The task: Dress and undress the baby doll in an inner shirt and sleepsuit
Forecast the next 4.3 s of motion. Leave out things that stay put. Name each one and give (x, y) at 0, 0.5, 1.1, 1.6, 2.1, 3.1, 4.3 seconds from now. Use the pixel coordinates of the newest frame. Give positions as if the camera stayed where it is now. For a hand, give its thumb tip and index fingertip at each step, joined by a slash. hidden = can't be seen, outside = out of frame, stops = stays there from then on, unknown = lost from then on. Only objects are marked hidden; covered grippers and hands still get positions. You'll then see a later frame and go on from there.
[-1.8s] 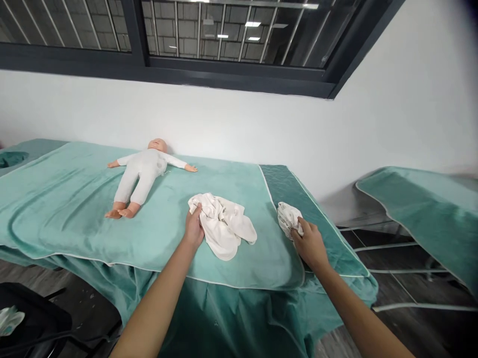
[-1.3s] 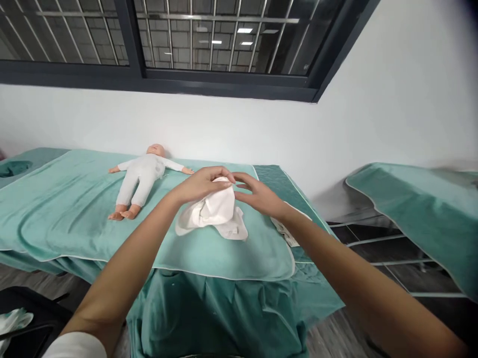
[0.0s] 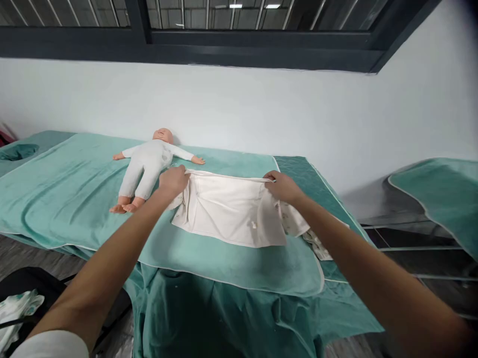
white long-sleeved baby shirt: (228, 208) (226, 210) (224, 192) (223, 187) (222, 190) (220, 192) (225, 192)
left hand: (189, 174)/(184, 175) (212, 189)/(209, 179) (212, 175)/(208, 167) (210, 174)/(210, 161) (209, 176)/(206, 169) (207, 205)/(205, 211) (180, 188)/(176, 179)
right hand: (268, 185)/(263, 181) (233, 193)/(241, 185) (232, 178)/(237, 171) (234, 178)/(240, 165) (231, 178)/(235, 172) (229, 207)/(230, 195) (201, 187)/(206, 178)

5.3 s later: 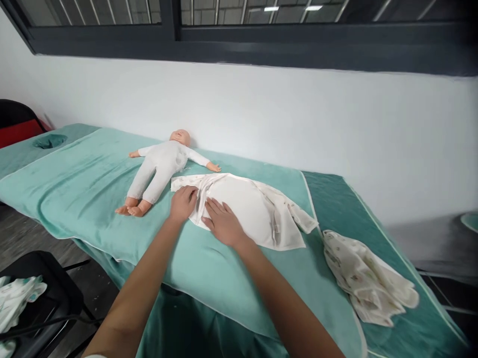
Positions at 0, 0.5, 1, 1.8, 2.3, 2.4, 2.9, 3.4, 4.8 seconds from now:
left hand: (195, 193)/(199, 191) (195, 192)/(195, 192) (194, 190)/(194, 193) (196, 193)/(195, 194) (197, 194)/(191, 196) (195, 197)/(188, 198) (228, 211)/(230, 207) (232, 224)/(231, 216) (187, 196)/(190, 197)
right hand: (204, 218)/(204, 203) (297, 209)/(310, 202) (319, 208)/(316, 202) (278, 202)/(279, 194) (217, 196)/(222, 186) (217, 197)/(222, 186) (230, 183)/(228, 182) (224, 194)/(224, 193) (219, 174)/(219, 178)

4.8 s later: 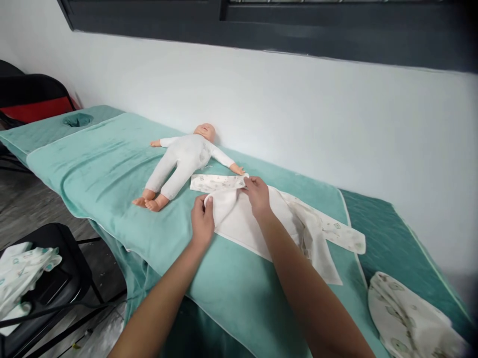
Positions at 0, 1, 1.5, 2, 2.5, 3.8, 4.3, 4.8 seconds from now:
white long-sleeved baby shirt: (273, 221) (260, 217) (259, 218) (259, 220) (263, 221) (259, 218) stops
left hand: (209, 198)/(211, 199) (222, 219)/(218, 225) (222, 215)/(216, 224) (222, 211)/(215, 222) (221, 210)/(214, 222) (219, 211)/(212, 223) (211, 217)/(202, 231) (165, 166)/(161, 155)
right hand: (246, 177)/(244, 182) (264, 230)/(276, 217) (285, 234)/(284, 220) (312, 202)/(306, 205) (313, 209)/(313, 208) (289, 226)/(297, 212) (280, 275)/(300, 253) (215, 152)/(227, 143)

